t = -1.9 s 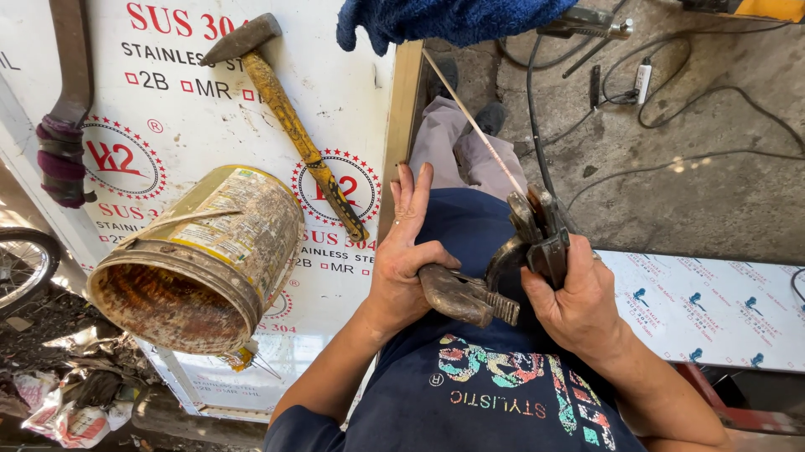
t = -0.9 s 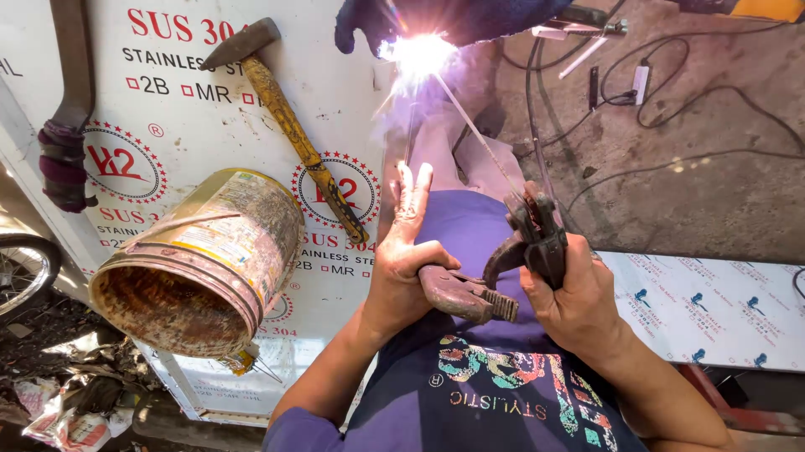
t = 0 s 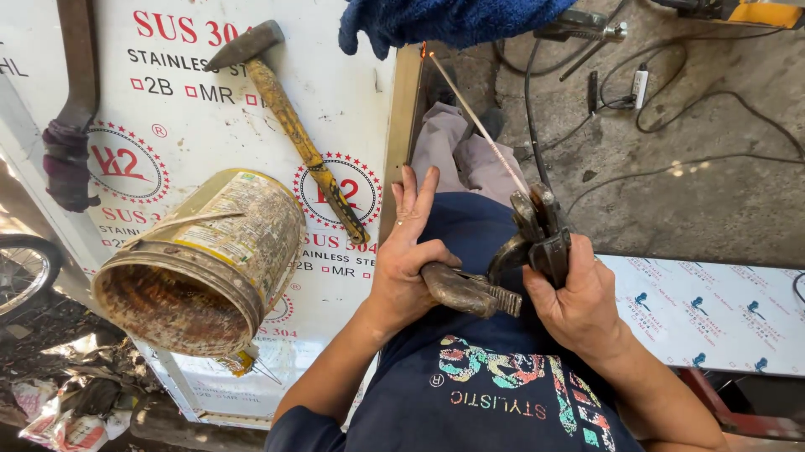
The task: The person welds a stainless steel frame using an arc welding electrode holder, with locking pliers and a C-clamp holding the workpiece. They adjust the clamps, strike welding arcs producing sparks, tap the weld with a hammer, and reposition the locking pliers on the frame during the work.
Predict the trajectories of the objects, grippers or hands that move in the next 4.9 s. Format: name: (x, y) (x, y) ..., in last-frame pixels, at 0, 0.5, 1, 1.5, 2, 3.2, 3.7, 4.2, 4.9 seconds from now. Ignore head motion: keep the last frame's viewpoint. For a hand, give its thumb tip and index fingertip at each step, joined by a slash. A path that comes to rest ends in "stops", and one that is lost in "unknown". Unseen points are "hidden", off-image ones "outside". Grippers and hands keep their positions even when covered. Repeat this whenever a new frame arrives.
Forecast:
electrode holder with welding rod: (542, 239) (587, 265) (618, 320) (629, 266) (560, 258) (521, 238) stops
locking pliers: (465, 291) (410, 227) (458, 327) (367, 206) (347, 164) (360, 181) (357, 162) (356, 170) (359, 157)
left hand: (470, 274)/(448, 264) (438, 249)/(438, 227) (504, 367)/(501, 297) (365, 256)/(334, 202) (326, 186)/(309, 137) (346, 203)/(325, 172) (355, 199)/(319, 141) (346, 201)/(323, 151) (343, 193)/(323, 148)
right hand: (528, 265)/(547, 248) (532, 283)/(553, 278) (551, 323)/(564, 318) (567, 276)/(576, 275) (532, 274)/(547, 257) (519, 259)/(536, 250) stops

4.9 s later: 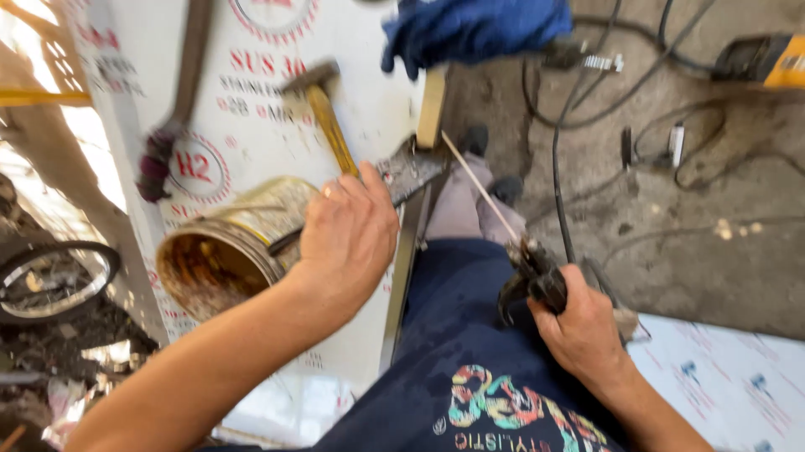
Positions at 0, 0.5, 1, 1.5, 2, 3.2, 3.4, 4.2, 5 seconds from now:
electrode holder with welding rod: (538, 274) (535, 275) (535, 272) (535, 271) (536, 272) (542, 273) (539, 272) (550, 275) (631, 292)
locking pliers: (389, 181) (396, 182) (398, 181) (399, 180) (399, 180) (400, 179) (400, 181) (400, 181) (423, 95)
left hand: (372, 209)/(361, 170) (379, 214)/(359, 183) (372, 210)/(360, 188) (373, 212)/(360, 183) (372, 214)/(360, 178) (375, 209)/(363, 194) (380, 213)/(364, 197) (372, 214)/(363, 199) (410, 126)/(411, 70)
right hand: (532, 299)/(552, 288) (528, 296)/(549, 289) (528, 294)/(547, 285) (529, 292)/(548, 284) (530, 294)/(550, 287) (533, 293)/(553, 286) (531, 293)/(551, 286) (537, 296)/(554, 286) (583, 297)/(599, 306)

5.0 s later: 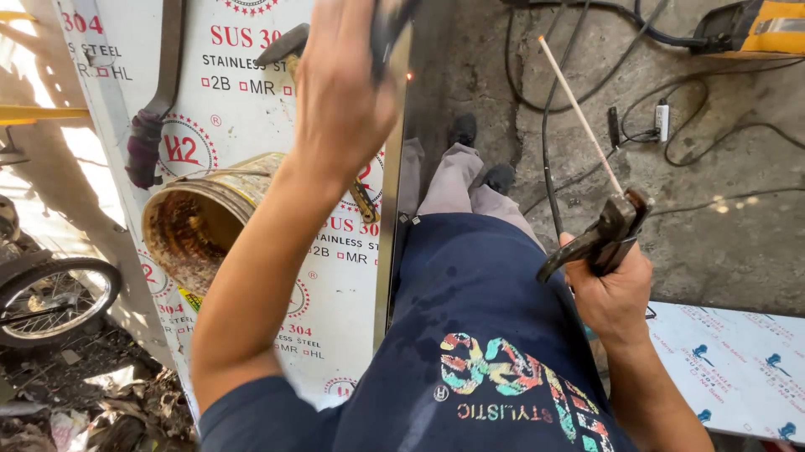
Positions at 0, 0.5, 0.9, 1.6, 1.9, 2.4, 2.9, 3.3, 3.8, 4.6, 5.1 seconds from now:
electrode holder with welding rod: (611, 234) (636, 249) (617, 243) (604, 240) (588, 220) (571, 207) (556, 259) (547, 257) (527, 253) (519, 248) (519, 247)
locking pliers: (387, 31) (418, 48) (364, 64) (350, 109) (366, 134) (387, 185) (361, 179) (365, 175) (371, 179) (374, 173) (375, 173)
C-clamp covered with blue glove: hidden hidden (395, 60) (387, 73) (382, 80) (374, 94) stops
left hand: (379, 66)/(373, 4) (382, 73)/(399, 30) (359, 75)/(362, 46) (365, 140)/(353, 100) (373, 191)/(364, 152) (371, 239)/(364, 179) (330, 208)/(351, 152) (333, 202)/(351, 152) (345, 208)/(352, 158) stops
right hand: (565, 243)/(581, 251) (585, 255)/(599, 263) (571, 252)/(586, 259) (557, 247)/(574, 256) (534, 236)/(545, 245) (518, 226)/(526, 233) (542, 278)/(559, 255) (539, 280)/(552, 263) (522, 277)/(538, 260) (515, 269)/(533, 254) (515, 270)/(532, 254)

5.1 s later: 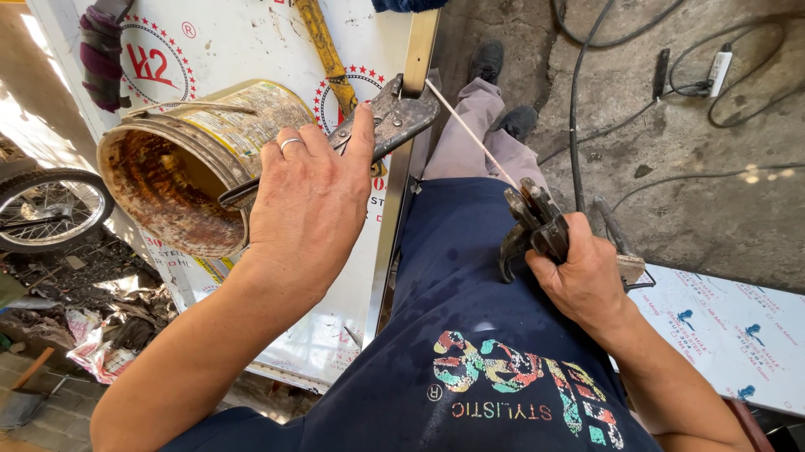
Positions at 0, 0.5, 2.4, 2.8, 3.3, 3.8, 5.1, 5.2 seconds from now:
electrode holder with welding rod: (540, 222) (540, 221) (587, 254) (566, 247) (555, 251) (542, 248) (543, 253) (544, 255)
locking pliers: (379, 128) (378, 134) hidden (354, 167) (376, 184) (384, 190) (388, 196) (386, 196)
right hand: (532, 247)/(554, 232) (532, 246)/(555, 231) (567, 273)/(581, 260) (552, 271)/(563, 256) (544, 269)/(561, 259) (535, 269)/(556, 260) (534, 273)/(554, 264) (535, 276)/(553, 259)

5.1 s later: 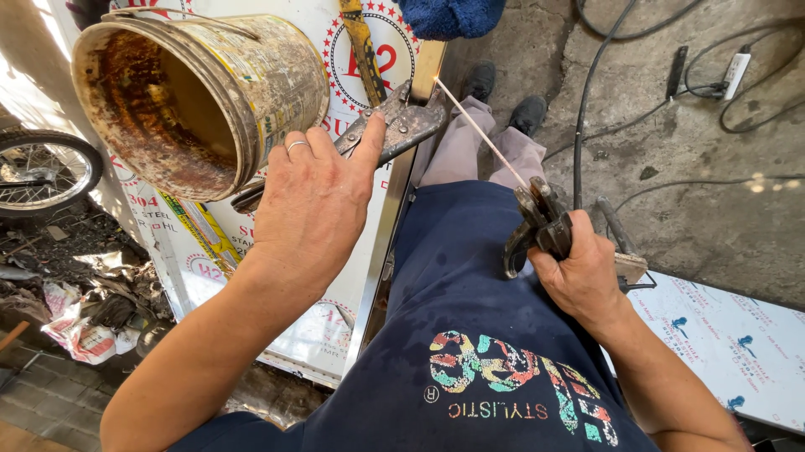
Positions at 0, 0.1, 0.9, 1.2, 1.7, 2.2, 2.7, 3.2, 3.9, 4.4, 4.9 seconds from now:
electrode holder with welding rod: (545, 220) (545, 222) (560, 221) (573, 219) (574, 221) (585, 214) (577, 217) (545, 218) (544, 220) (536, 220) (535, 220)
locking pliers: (386, 129) (384, 135) (379, 126) (354, 116) (360, 121) (366, 125) (371, 129) (370, 153) (364, 150) (371, 149) (372, 151)
left hand: (341, 173)/(371, 113) (338, 198)/(346, 164) (334, 167)/(365, 108) (314, 146)/(341, 93) unknown
right hand: (533, 241)/(556, 232) (534, 244)/(555, 226) (543, 240)/(563, 229) (557, 242)/(572, 228) (558, 244)/(570, 231) (567, 236)/(577, 223) (556, 235)/(566, 223) (536, 236)/(553, 226) (535, 243)/(554, 233) (533, 241)/(552, 232) (529, 241)/(551, 234)

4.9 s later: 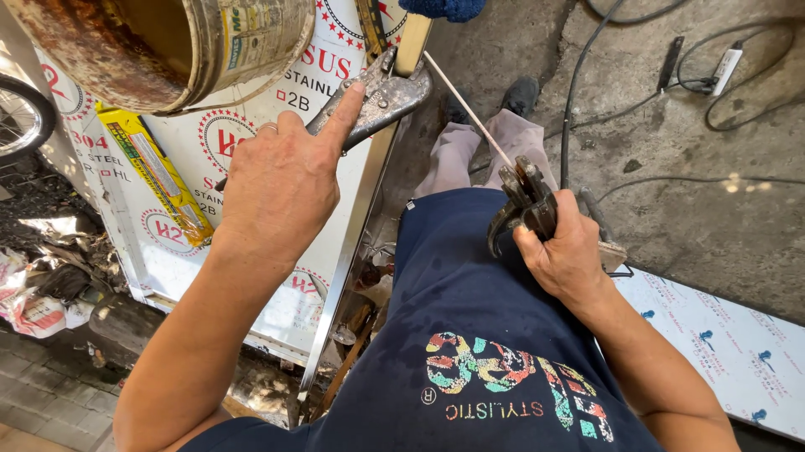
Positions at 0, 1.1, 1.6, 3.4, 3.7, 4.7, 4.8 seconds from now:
electrode holder with welding rod: (530, 201) (531, 201) (536, 204) (593, 178) (601, 172) (564, 206) (559, 207)
locking pliers: (370, 105) (374, 106) (371, 108) (322, 73) (323, 86) (327, 123) (329, 123)
left hand: (313, 151)/(355, 85) (317, 159)/(349, 101) (312, 159)/(353, 88) (272, 106)/(253, 44) unknown
right hand: (521, 222)/(545, 216) (522, 221)/(545, 212) (522, 225)/(546, 214) (560, 201)/(566, 196) (569, 204)/(574, 190) (542, 228)/(549, 212) (538, 230)/(545, 210)

